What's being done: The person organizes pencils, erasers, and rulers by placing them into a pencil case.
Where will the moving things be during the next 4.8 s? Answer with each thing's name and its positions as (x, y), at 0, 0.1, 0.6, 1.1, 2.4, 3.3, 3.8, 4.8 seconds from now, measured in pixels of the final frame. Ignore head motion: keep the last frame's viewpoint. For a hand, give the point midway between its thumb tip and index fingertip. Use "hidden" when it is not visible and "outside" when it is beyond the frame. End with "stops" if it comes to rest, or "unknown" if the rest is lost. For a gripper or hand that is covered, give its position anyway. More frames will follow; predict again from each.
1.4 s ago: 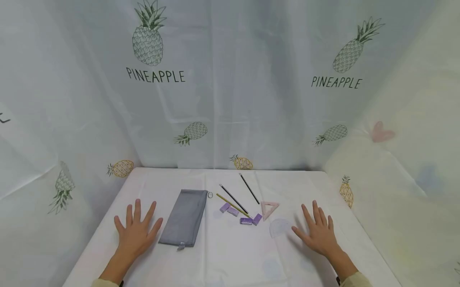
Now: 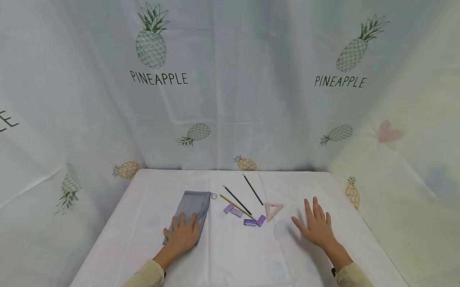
dark green pencil: (253, 190) (253, 190) (253, 190) (253, 190) (252, 190) (237, 191) (219, 206) (198, 216)
left hand: (194, 221) (194, 221) (192, 220) (191, 220) (192, 223) (188, 223) (185, 219) (187, 216)
right hand: (303, 212) (303, 210) (288, 198) (268, 196) (256, 204) (236, 203) (218, 220) (197, 229)

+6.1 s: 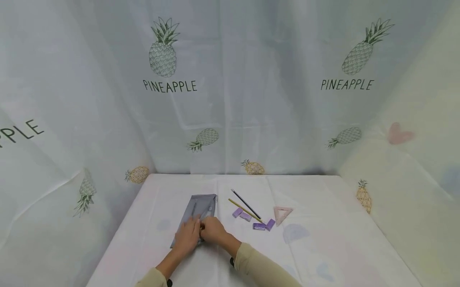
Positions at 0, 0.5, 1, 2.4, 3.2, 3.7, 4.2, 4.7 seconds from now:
dark blue pencil: (246, 204) (246, 204) (246, 204) (244, 201) (241, 193) (226, 200) (220, 217) (207, 229)
right hand: (200, 236) (213, 222) (228, 209) (248, 207) (245, 200) (227, 206) (220, 224) (208, 233)

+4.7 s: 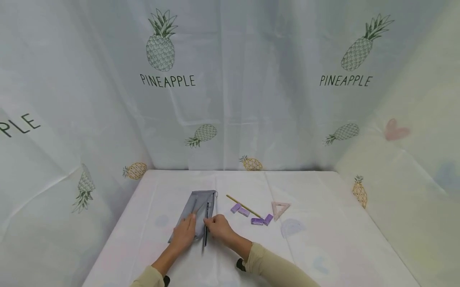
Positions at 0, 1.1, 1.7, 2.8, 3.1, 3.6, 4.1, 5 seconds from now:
dark blue pencil: (206, 224) (196, 215) (196, 208) stops
yellow pencil: (244, 207) (244, 207) (244, 207) (244, 207) (253, 202) (251, 203) (251, 188) (220, 212)
right hand: (206, 228) (197, 223) (212, 211) (253, 208) (253, 214) (256, 215) (252, 203) (215, 225)

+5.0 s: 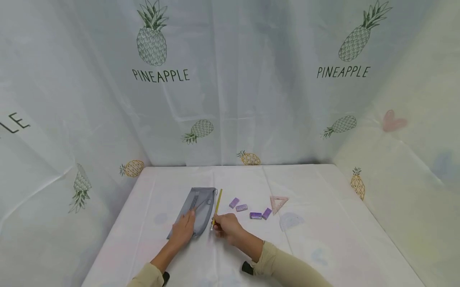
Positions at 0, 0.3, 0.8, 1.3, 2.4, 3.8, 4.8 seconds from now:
yellow pencil: (216, 210) (211, 215) (202, 216) (198, 213) (196, 204) stops
dark purple eraser: (256, 215) (256, 215) (256, 215) (256, 215) (256, 215) (255, 214) (238, 201)
right hand: (213, 221) (207, 228) (198, 222) (192, 225) (212, 236) (252, 219) (237, 203)

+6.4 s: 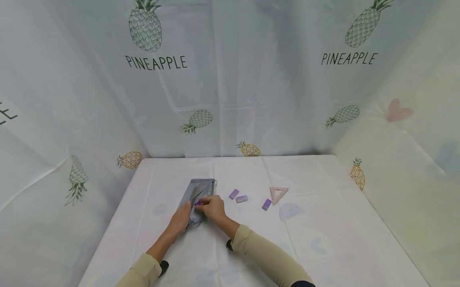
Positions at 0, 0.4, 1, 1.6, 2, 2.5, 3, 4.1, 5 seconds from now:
dark purple eraser: (199, 204) (196, 206) (196, 210) (196, 214) stops
right hand: (196, 208) (193, 210) (195, 209) (202, 213) (213, 229) unknown

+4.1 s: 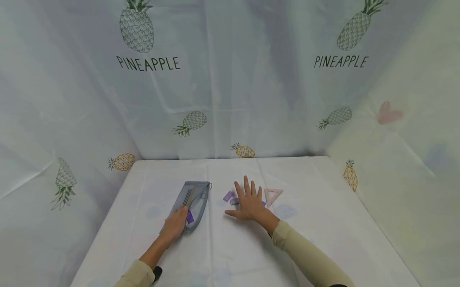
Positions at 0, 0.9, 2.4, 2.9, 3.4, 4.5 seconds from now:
light purple eraser: (234, 201) (234, 201) (205, 206) (198, 204) (194, 204) (194, 205)
right hand: (232, 199) (235, 206) (207, 213) (203, 212) (194, 212) (210, 204)

